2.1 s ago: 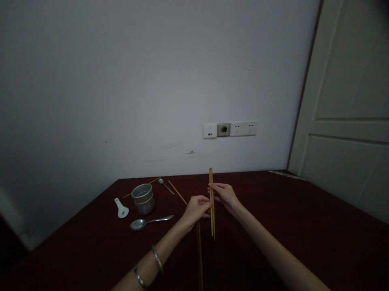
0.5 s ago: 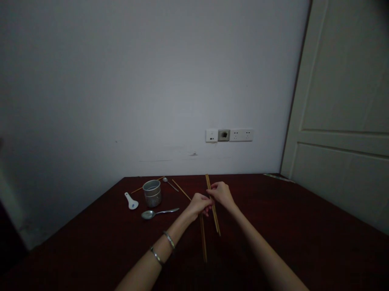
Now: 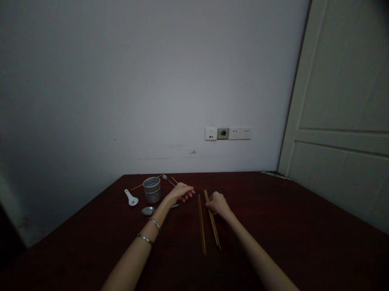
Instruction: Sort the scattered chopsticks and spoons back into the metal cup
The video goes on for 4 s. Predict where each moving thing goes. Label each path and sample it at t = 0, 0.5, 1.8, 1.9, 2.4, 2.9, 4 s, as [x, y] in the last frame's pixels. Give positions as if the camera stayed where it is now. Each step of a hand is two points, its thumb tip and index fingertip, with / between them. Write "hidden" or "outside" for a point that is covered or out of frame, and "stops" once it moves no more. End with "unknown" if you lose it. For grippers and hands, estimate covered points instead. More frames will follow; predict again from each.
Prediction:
pair of bamboo chopsticks: [212, 218] [208, 222] stops
left hand: [195, 188]/[194, 194] [193, 192]/[193, 196] [192, 195]/[192, 199] [192, 195]/[192, 199] [192, 196]/[192, 199] [194, 187]/[194, 191] unknown
right hand: [208, 205]/[209, 203] [205, 211]/[206, 204] [203, 210]/[205, 209] [203, 210]/[205, 208] [204, 209]/[204, 209] [203, 205]/[205, 205] [182, 186]/[183, 184]

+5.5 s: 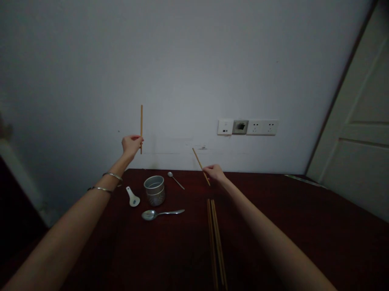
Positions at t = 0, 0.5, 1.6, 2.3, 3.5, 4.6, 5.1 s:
single bamboo chopstick: [142, 129] [189, 140] [219, 186] [221, 189] [229, 198] [223, 232] [224, 233]
single bamboo chopstick: [201, 167] [231, 163] [231, 186] [232, 189] [237, 199] [226, 235] [227, 236]
left hand: [142, 138]/[142, 138] [190, 148]/[189, 144] [223, 194]/[220, 190] [225, 197]/[222, 191] [235, 206]/[232, 199] [204, 190]/[203, 191] [203, 191]/[203, 193]
right hand: [203, 169]/[202, 173] [227, 167]/[225, 167] [221, 192]/[222, 190] [222, 193]/[223, 191] [231, 183]/[231, 182] [220, 217]/[222, 213] [220, 219]/[223, 213]

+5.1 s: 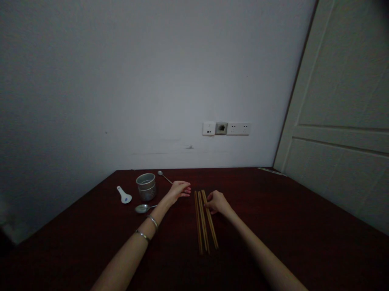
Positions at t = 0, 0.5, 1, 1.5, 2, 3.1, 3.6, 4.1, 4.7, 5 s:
left hand: [191, 184]/[190, 185] [189, 185]/[190, 187] [190, 186]/[190, 188] [190, 187]/[191, 189] [191, 188]/[191, 190] [178, 173]/[180, 173] [171, 173]/[173, 174] [167, 177]/[168, 178] stops
right hand: [205, 206]/[207, 201] [205, 206]/[207, 202] [204, 208]/[206, 204] [204, 208]/[206, 203] [208, 199]/[209, 202] [225, 198]/[225, 194] stops

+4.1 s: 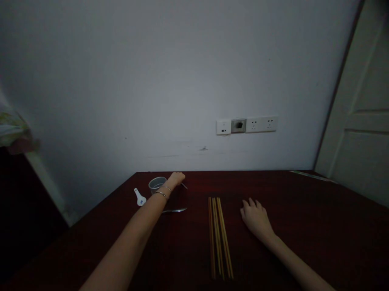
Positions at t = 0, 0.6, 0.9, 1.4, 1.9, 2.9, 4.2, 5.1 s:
long thin-handled metal spoon: [182, 184] [180, 182] [180, 182] [180, 182] [181, 180] [203, 158] [220, 202] [231, 215]
left hand: [180, 181]/[181, 181] [182, 182]/[183, 183] [182, 182]/[182, 184] [183, 184]/[182, 186] [184, 183]/[184, 185] [204, 157]/[204, 158] [222, 191]/[222, 195] [216, 187]/[218, 191]
right hand: [244, 208]/[244, 201] [244, 209]/[244, 202] [244, 209]/[244, 202] [244, 208]/[244, 202] [244, 209]/[244, 202] [244, 209]/[244, 202] [222, 174]/[222, 170] [225, 187]/[225, 189]

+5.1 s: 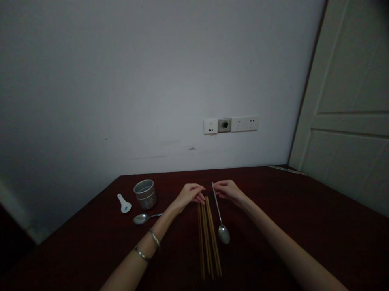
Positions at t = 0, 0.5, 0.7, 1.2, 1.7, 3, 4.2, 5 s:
long thin-handled metal spoon: [219, 213] [219, 220] stops
metal spoon with ornate handle: [153, 216] [153, 216] [153, 216] [153, 216] [153, 216] [153, 216] [156, 219] [209, 201]
left hand: [204, 187]/[206, 191] [192, 190]/[194, 193] [191, 192]/[194, 193] [192, 192]/[195, 194] [192, 193]/[195, 195] [192, 194]/[196, 195] [158, 215]/[161, 219] [214, 194]/[211, 190]
right hand: [212, 186]/[213, 188] [213, 194]/[213, 196] [212, 196]/[213, 198] [212, 201]/[214, 201] [211, 202]/[213, 202] [225, 192]/[225, 190] [228, 194]/[228, 192] [225, 181]/[222, 180]

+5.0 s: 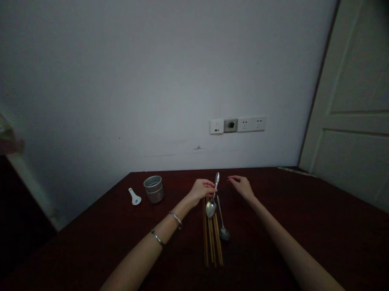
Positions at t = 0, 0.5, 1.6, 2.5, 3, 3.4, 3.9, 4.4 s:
metal spoon with ornate handle: [214, 196] [223, 195] [227, 213] stops
left hand: [219, 191]/[216, 187] [227, 188]/[223, 186] [200, 183]/[201, 186] [200, 183]/[201, 187] [201, 184]/[202, 187] [202, 183]/[203, 187] [175, 149]/[176, 150] unknown
right hand: [230, 179]/[228, 179] [223, 174]/[225, 174] [221, 197]/[223, 193] [221, 198]/[222, 195] [229, 187]/[228, 188] [236, 190]/[238, 187] stops

